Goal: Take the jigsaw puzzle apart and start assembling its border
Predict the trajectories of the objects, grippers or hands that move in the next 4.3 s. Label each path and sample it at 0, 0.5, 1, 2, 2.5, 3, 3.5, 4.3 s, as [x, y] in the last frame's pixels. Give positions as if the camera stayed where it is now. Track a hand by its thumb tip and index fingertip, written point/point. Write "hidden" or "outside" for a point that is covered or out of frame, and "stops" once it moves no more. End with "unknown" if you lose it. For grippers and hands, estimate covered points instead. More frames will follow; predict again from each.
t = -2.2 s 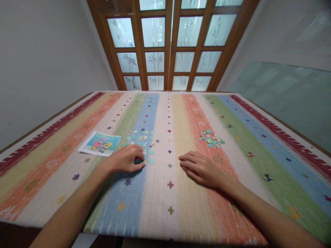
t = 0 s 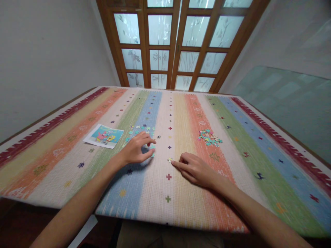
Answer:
pale yellow jigsaw piece: hidden hidden hidden [128, 154] [129, 153] [158, 160] [169, 160] [170, 160]
left hand: [154, 149]/[156, 146] [125, 159]/[126, 153] [127, 156]/[126, 155] [128, 155]/[128, 154] [128, 155]/[125, 154] [158, 160]/[156, 158] [171, 161]/[170, 161] [172, 161]/[172, 161]

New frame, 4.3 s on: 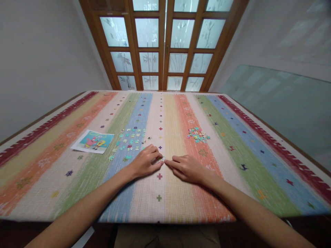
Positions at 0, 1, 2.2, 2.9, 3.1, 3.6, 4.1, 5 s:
jigsaw piece with dark spot: [150, 138] [150, 138] [150, 138] [150, 138] [150, 138] [150, 138] [150, 138] [156, 140]
left hand: [162, 161]/[162, 161] [160, 160]/[160, 162] [169, 181]/[164, 184] [170, 185]/[169, 170] [169, 184]/[169, 171] stops
right hand: [172, 167]/[167, 165] [173, 167]/[166, 164] [176, 161]/[173, 163] [176, 160]/[171, 160] [176, 159]/[171, 159] [156, 143]/[156, 140] [151, 139]/[151, 138] [158, 143]/[159, 142]

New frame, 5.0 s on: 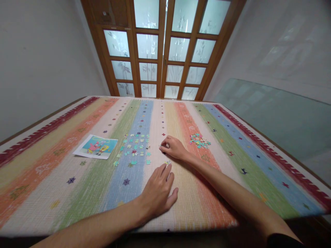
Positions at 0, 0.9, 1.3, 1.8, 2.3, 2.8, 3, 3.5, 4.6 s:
jigsaw piece with dark spot: [160, 146] [175, 153] [174, 155] [173, 164] stops
right hand: [161, 148]/[162, 148] [178, 156]/[177, 155] [178, 157]/[176, 156] [177, 166]/[174, 166] [176, 166]/[173, 165] [176, 166]/[173, 165] [176, 166]/[173, 166] [179, 161]/[174, 163] [154, 150]/[156, 148]

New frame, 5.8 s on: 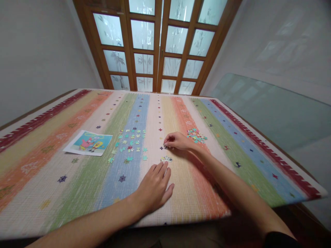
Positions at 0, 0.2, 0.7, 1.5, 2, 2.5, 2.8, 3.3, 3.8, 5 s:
multicoloured jigsaw piece: [167, 147] [176, 156] [173, 160] stops
left hand: [172, 185]/[171, 171] [172, 185]/[171, 172] [172, 185]/[171, 171] [171, 185]/[172, 171] [172, 185]/[173, 171] [172, 185]/[171, 170] [172, 185]/[171, 171] [172, 186]/[171, 171] [172, 186]/[171, 170] [150, 147]/[148, 155]
right hand: [165, 145]/[165, 146] [173, 154]/[174, 154] [173, 158]/[173, 160] [175, 161]/[173, 160] [177, 160]/[174, 158] [177, 161]/[175, 161] stops

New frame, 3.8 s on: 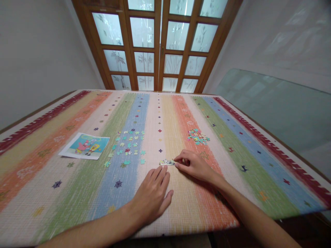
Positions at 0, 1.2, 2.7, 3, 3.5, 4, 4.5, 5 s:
pale green jigsaw piece: [122, 144] [122, 144] hidden hidden hidden [121, 144] [127, 143] [162, 159]
left hand: [171, 192]/[170, 175] [146, 152]/[145, 159] [125, 143]/[119, 148] [123, 143]/[118, 148] [122, 144]/[118, 148] [124, 145]/[119, 145] [125, 144]/[125, 144] [160, 160]/[161, 147]

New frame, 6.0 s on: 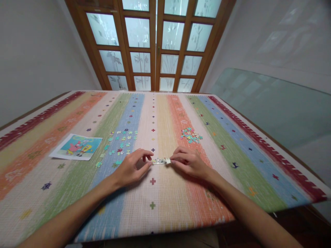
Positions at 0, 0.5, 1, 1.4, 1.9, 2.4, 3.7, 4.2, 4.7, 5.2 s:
left hand: [151, 163]/[153, 158] [149, 164]/[151, 165] [150, 164]/[151, 165] [151, 166]/[153, 167] [151, 166]/[153, 167] [151, 167]/[153, 167] [127, 141]/[129, 140] [122, 140]/[126, 140] [116, 139]/[118, 139] [119, 141]/[120, 143]

